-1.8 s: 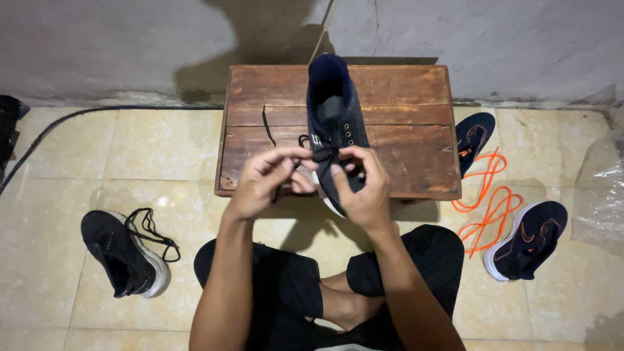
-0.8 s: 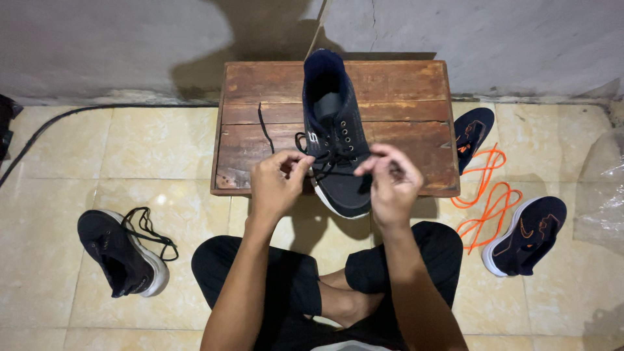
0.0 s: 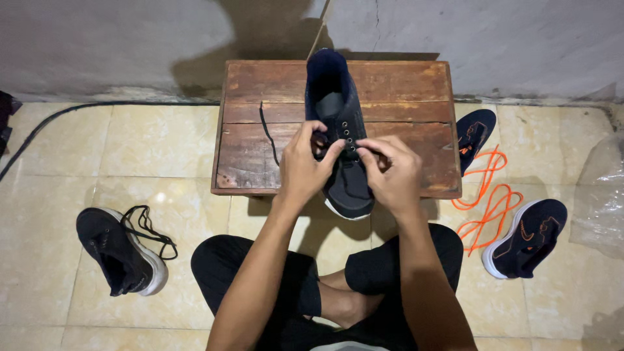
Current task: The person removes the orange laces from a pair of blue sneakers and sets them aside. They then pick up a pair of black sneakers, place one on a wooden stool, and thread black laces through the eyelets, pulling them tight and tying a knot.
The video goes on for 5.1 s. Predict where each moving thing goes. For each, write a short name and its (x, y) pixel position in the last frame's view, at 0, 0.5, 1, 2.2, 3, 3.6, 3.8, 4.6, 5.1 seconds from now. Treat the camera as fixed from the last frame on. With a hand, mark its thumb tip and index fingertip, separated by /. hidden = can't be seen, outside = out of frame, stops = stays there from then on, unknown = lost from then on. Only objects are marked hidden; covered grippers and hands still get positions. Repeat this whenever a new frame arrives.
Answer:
black shoelace: (335, 156) (325, 149) (324, 153) (326, 151) (308, 148) (319, 147) (314, 146) (322, 146) (320, 146)
left hand: (339, 141)/(323, 127) (314, 145)/(303, 137) (313, 150)/(299, 148) (319, 148)/(307, 146) (193, 157)/(183, 160) (318, 146)/(312, 139) (289, 135)/(292, 138) (323, 147)/(316, 141) (314, 135)/(311, 139)
right hand: (362, 149)/(363, 140) (340, 145)/(339, 139) (334, 153)/(335, 146) (347, 146)/(347, 134) (334, 193)/(356, 137) (335, 190)/(355, 143) (335, 191)/(357, 145) (336, 192)/(353, 151) (335, 186)/(355, 142)

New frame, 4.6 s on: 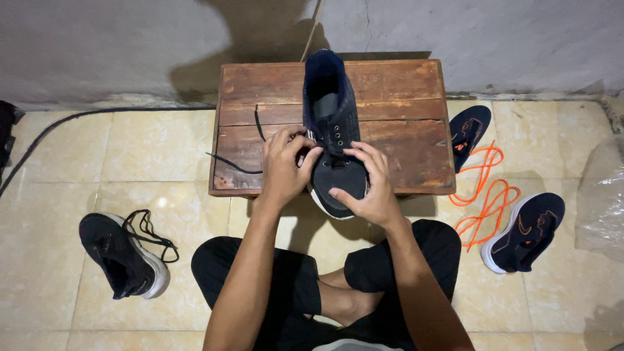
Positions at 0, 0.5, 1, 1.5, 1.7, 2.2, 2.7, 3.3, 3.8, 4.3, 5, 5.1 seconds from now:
black shoelace: (316, 149) (314, 149) (311, 144) (311, 142) (309, 145) (310, 144) (310, 146) (330, 154) (329, 146) (329, 152) (326, 155) (324, 154)
left hand: (317, 150)/(310, 144) (308, 139)/(305, 143) (322, 138)/(309, 138) (321, 136)/(305, 142) (305, 123)/(292, 144) (305, 125)/(296, 145) (306, 126)/(292, 146) (293, 131)/(272, 110) (367, 181)/(361, 128) (316, 157)/(313, 142) (307, 160)/(315, 153) (294, 150)/(307, 153)
right hand: (331, 194)/(347, 153) (330, 188)/(348, 144) (355, 144)/(327, 117) (351, 134)/(342, 116) (353, 135)/(343, 116) (353, 134)/(342, 112) (311, 172)/(311, 146) (412, 145)/(410, 136) (408, 150)/(396, 155) (402, 153)/(392, 157) (364, 165)/(365, 152) (356, 172)/(356, 160)

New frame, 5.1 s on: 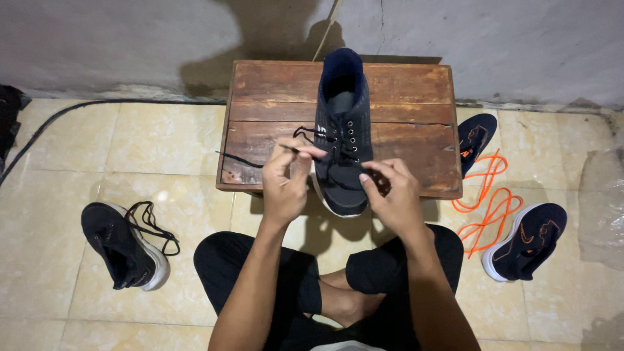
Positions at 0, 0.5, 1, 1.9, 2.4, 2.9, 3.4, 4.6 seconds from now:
left hand: (307, 151)/(318, 153) (317, 126)/(326, 129) (324, 141)/(324, 140) (327, 156)/(326, 150) (327, 155)/(327, 152) (336, 156)/(330, 157) (335, 159)/(331, 155) (341, 157)/(336, 153)
right hand: (365, 175)/(366, 164) (371, 157)/(370, 151) (359, 165)/(357, 152) (341, 149)/(350, 148) (346, 146)/(348, 147) (353, 145)/(354, 147) stops

